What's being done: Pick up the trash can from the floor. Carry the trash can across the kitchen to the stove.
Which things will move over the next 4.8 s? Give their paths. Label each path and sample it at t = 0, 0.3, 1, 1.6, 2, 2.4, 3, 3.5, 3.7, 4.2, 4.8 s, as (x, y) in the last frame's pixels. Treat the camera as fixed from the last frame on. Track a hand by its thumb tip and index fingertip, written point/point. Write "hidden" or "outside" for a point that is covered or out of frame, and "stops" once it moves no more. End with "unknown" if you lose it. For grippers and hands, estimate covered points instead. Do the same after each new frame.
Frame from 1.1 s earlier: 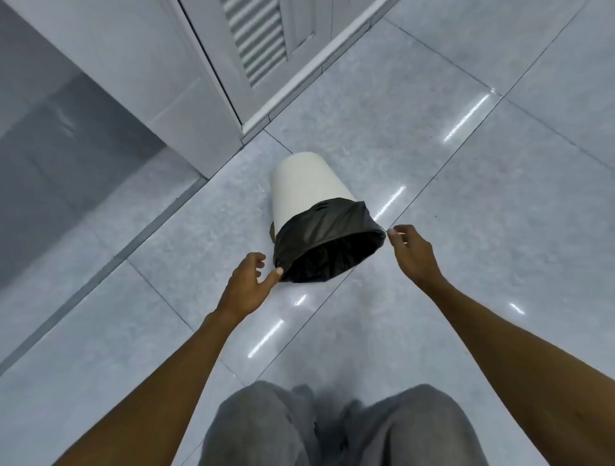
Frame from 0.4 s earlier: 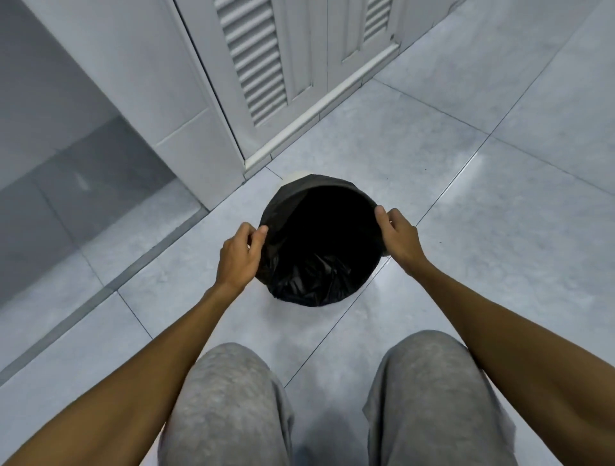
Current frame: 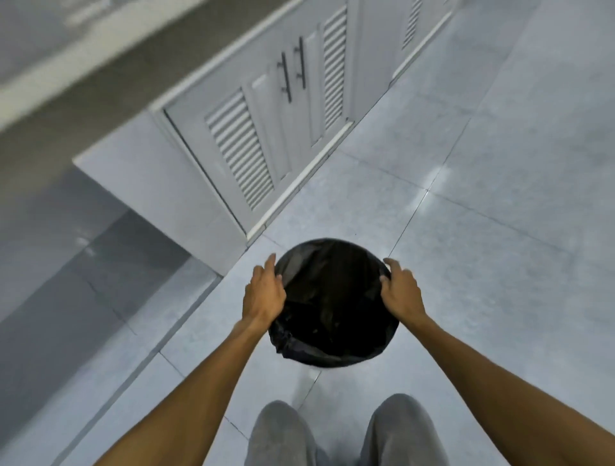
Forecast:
white trash can with black liner: (332, 302) (411, 226) outside outside outside outside outside outside outside outside outside
left hand: (280, 272)/(275, 252) (320, 160)/(313, 120) outside outside outside outside outside outside outside outside outside
right hand: (389, 271)/(389, 258) (532, 170)/(529, 143) outside outside outside outside outside outside outside outside outside

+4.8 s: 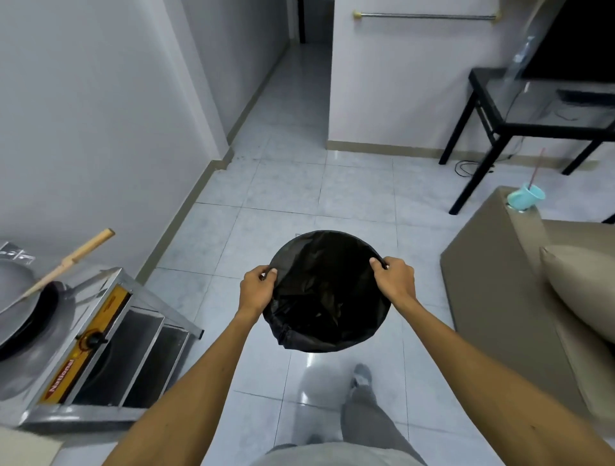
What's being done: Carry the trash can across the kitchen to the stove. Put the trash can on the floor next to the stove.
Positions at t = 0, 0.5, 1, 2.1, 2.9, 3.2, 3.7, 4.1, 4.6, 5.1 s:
white trash can with black liner: (326, 291) (305, 195) (242, 182) (190, 190) (198, 257) (201, 269) (202, 273) (201, 273) (181, 271) (169, 269)
left hand: (273, 265)/(274, 265) (260, 194)/(258, 198) (200, 193)/(202, 198) (167, 210)/(166, 218) (186, 273)/(178, 279) (191, 283)/(183, 287) (192, 287)/(183, 292) (194, 285)/(185, 293) (171, 286)/(161, 292) (158, 280)/(150, 284)
right hand: (372, 252)/(376, 270) (330, 160)/(335, 173) (248, 148)/(254, 156) (183, 164)/(190, 168) (192, 238)/(199, 239) (198, 251)/(202, 251) (198, 253)/(201, 254) (200, 252)/(200, 255) (180, 249)/(182, 254) (168, 248)/(163, 246)

